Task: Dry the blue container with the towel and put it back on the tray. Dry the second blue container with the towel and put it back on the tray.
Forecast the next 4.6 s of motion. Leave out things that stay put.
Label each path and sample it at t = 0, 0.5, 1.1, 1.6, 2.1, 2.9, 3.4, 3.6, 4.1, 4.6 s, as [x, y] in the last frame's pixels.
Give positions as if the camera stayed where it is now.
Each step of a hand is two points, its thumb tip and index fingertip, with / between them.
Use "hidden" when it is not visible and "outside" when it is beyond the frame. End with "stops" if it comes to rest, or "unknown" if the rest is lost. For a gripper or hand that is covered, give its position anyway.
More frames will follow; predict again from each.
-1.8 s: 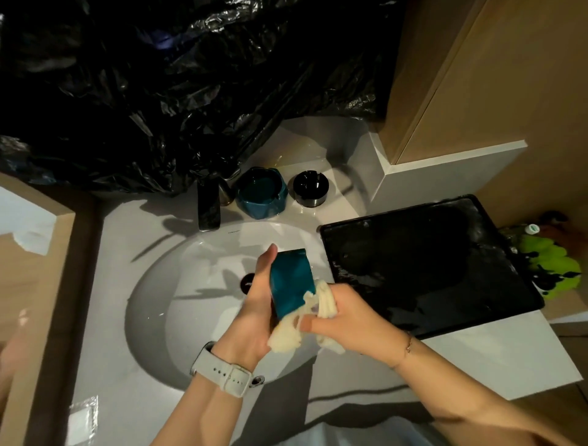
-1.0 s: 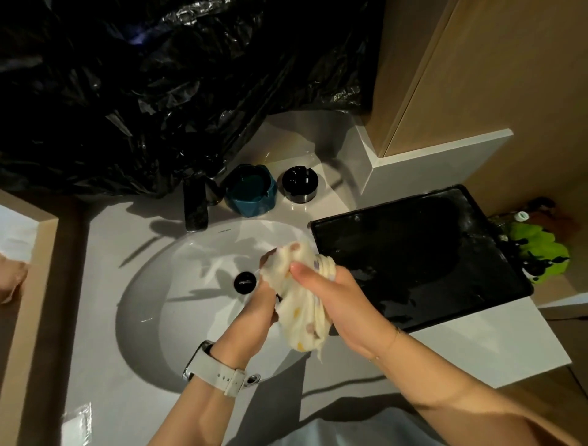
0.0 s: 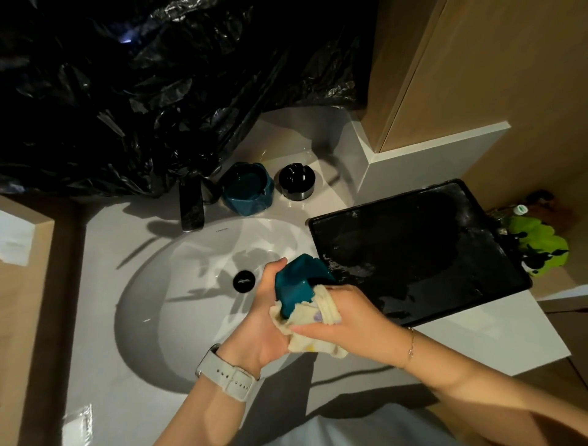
teal faceted ceramic container: [301, 283] [294, 290] [275, 300] [278, 305] [278, 316] [306, 277] [349, 235] stops
cream spotted towel: [309, 324] [307, 323] [291, 309] [290, 329] [297, 342] [348, 311] [383, 262] [386, 263] [365, 217] [308, 223]
left hand: [292, 255]/[324, 286] [276, 253]/[314, 278] [257, 269]/[297, 277] [262, 273]/[290, 283] [269, 292]/[306, 312] [266, 261]/[277, 258] [253, 281]/[261, 273] [252, 281]/[262, 273] [240, 223]/[237, 222] [251, 202]/[254, 202]
right hand: [288, 327]/[299, 318] [296, 335]/[296, 321] [302, 331]/[301, 306] [277, 339]/[285, 328] [283, 346]/[296, 351] [327, 260]/[343, 273] [369, 224]/[379, 228] [366, 220]/[384, 235] [363, 183]/[359, 201] [318, 224]/[300, 208]

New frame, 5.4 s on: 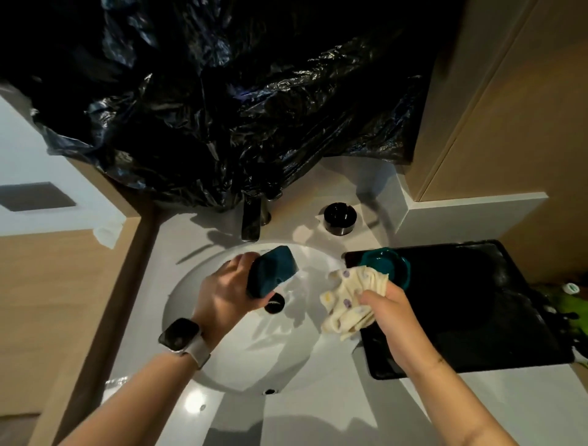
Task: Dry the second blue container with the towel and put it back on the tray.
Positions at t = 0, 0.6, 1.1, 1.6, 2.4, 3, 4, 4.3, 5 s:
teal faceted ceramic container: [271, 270] [258, 275] [258, 290] [258, 292] [270, 308] [266, 304] [260, 300] [256, 299] [265, 309]
cream spotted towel: [352, 299] [336, 300] [302, 300] [282, 301] [271, 300] [262, 334] [252, 319] [268, 301] [281, 295]
left hand: [273, 290]/[260, 260] [258, 291]/[250, 263] [240, 281]/[250, 279] [239, 276]/[245, 279] [261, 283]/[266, 295] [255, 284]/[261, 292] [249, 283]/[254, 285] [241, 278]/[246, 284] [251, 283]/[251, 295]
right hand: [359, 299]/[343, 281] [328, 311]/[329, 289] [298, 298]/[299, 291] [274, 292]/[278, 286] [279, 306]/[278, 308] [253, 320]/[270, 339] [240, 331]/[253, 340] [275, 288]/[273, 285] [271, 295]/[284, 279]

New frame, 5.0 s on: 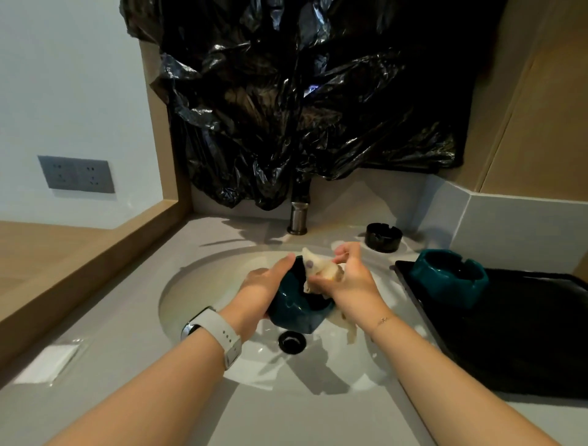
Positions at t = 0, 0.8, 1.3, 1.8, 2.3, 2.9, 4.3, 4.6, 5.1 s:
teal faceted ceramic container: [300, 296] [298, 308] [305, 314] [307, 291] [295, 306] [298, 276] [302, 272] [309, 290] [307, 285]
cream spotted towel: [324, 278] [328, 311] [334, 323] [327, 316] [327, 320] [301, 327] [318, 299] [334, 296] [325, 286]
left hand: [291, 251]/[286, 274] [304, 262]/[293, 283] [313, 264]/[301, 290] [309, 250]/[292, 271] [311, 253]/[304, 272] [298, 241]/[280, 231] [305, 243]/[287, 240] [312, 253]/[304, 257] [312, 249]/[297, 251]
right hand: [311, 275]/[330, 257] [313, 290]/[318, 299] [327, 308]/[327, 307] [312, 303]/[313, 305] [303, 296]/[309, 305] [295, 302]/[298, 298] [315, 283]/[310, 284] [329, 277]/[325, 292] [320, 290]/[318, 294]

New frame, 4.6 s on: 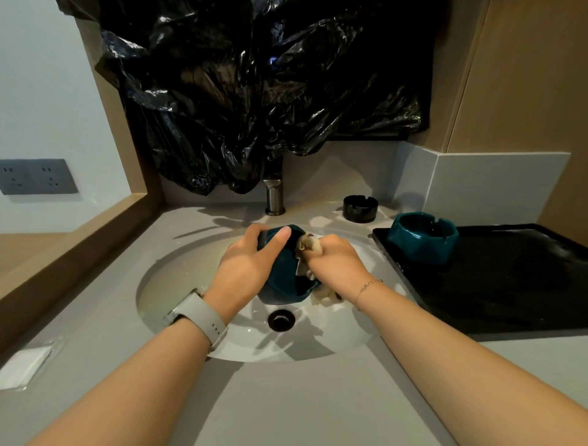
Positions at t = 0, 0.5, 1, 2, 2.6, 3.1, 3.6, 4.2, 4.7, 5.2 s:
teal faceted ceramic container: [288, 265] [285, 260] [265, 261] [287, 245] [270, 250] [276, 247] [282, 235] [280, 251] [279, 243] [301, 270]
cream spotted towel: [314, 269] [306, 260] [294, 283] [314, 253] [285, 294] [280, 303] [281, 296] [294, 296] [283, 301] [320, 245]
left hand: [287, 227]/[280, 234] [286, 223]/[272, 227] [253, 220]/[246, 241] [293, 228]/[264, 219] [270, 213]/[249, 212] [271, 215]/[252, 213] [282, 216]/[261, 209] [274, 213]/[257, 214] [273, 212]/[253, 206] [302, 240]/[289, 235]
right hand: [308, 251]/[305, 265] [300, 265]/[299, 268] [283, 257]/[268, 263] [312, 243]/[310, 252] [280, 257]/[281, 265] [273, 270]/[271, 272] [277, 263]/[268, 266] [280, 268]/[279, 268] [277, 264]/[271, 269] [326, 254]/[322, 254]

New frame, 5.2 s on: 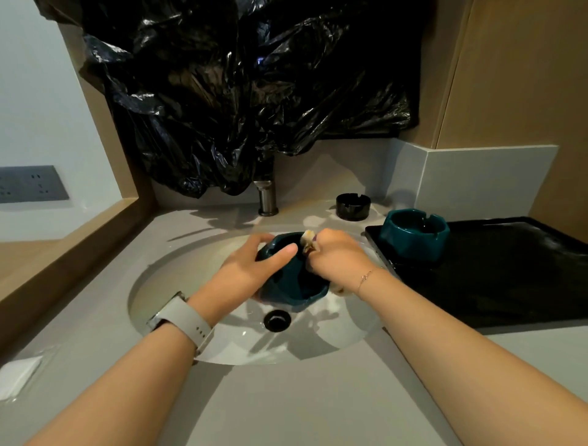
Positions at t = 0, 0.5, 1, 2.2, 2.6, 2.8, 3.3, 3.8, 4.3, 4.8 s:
teal faceted ceramic container: [293, 270] [265, 253] [273, 250] [309, 265] [297, 254] [284, 266] [282, 268] [271, 257] [253, 265] [246, 263]
cream spotted towel: [311, 245] [281, 296] [281, 304] [336, 268] [315, 223] [302, 239] [299, 231] [309, 250] [260, 241] [252, 258]
left hand: [292, 240]/[280, 236] [259, 218]/[242, 215] [265, 219]/[251, 215] [324, 277]/[304, 271] [291, 240]/[300, 248] [283, 241]/[290, 249] [282, 240]/[293, 250] [243, 212]/[264, 229] [247, 232]/[268, 248] [231, 231]/[256, 245]
right hand: [318, 253]/[313, 254] [268, 262]/[272, 270] [271, 268]/[276, 271] [299, 230]/[302, 249] [302, 207]/[293, 228] [290, 230]/[285, 243] [287, 220]/[283, 231] [302, 215]/[308, 224] [253, 253]/[258, 256] [256, 267]/[262, 281]

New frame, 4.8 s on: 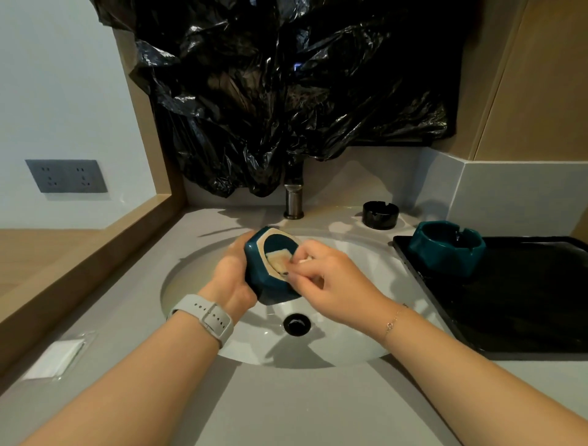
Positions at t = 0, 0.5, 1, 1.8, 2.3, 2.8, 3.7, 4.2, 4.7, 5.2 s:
teal faceted ceramic container: [275, 266] [277, 266] [282, 263] [293, 279] [294, 260] [302, 243] [307, 247] [295, 235] [298, 245] [281, 254]
cream spotted towel: [282, 261] [289, 277] [319, 274] [317, 277] [319, 299] [312, 296] [339, 275] [317, 278] [331, 235] [282, 254]
left hand: [262, 232]/[285, 248] [266, 229]/[286, 245] [265, 225]/[287, 241] [282, 236]/[290, 250] [274, 218]/[284, 229] [275, 211]/[296, 219] [293, 221]/[303, 225] [286, 218]/[291, 223] [289, 219]/[296, 228] [279, 221]/[290, 241]
right hand: [286, 270]/[290, 284] [278, 257]/[287, 276] [300, 249]/[301, 269] [300, 228]/[296, 247] [328, 242]/[309, 245] [332, 226]/[315, 237] [345, 204]/[318, 220] [313, 222]/[308, 227] [327, 216]/[323, 213] [287, 266]/[278, 264]

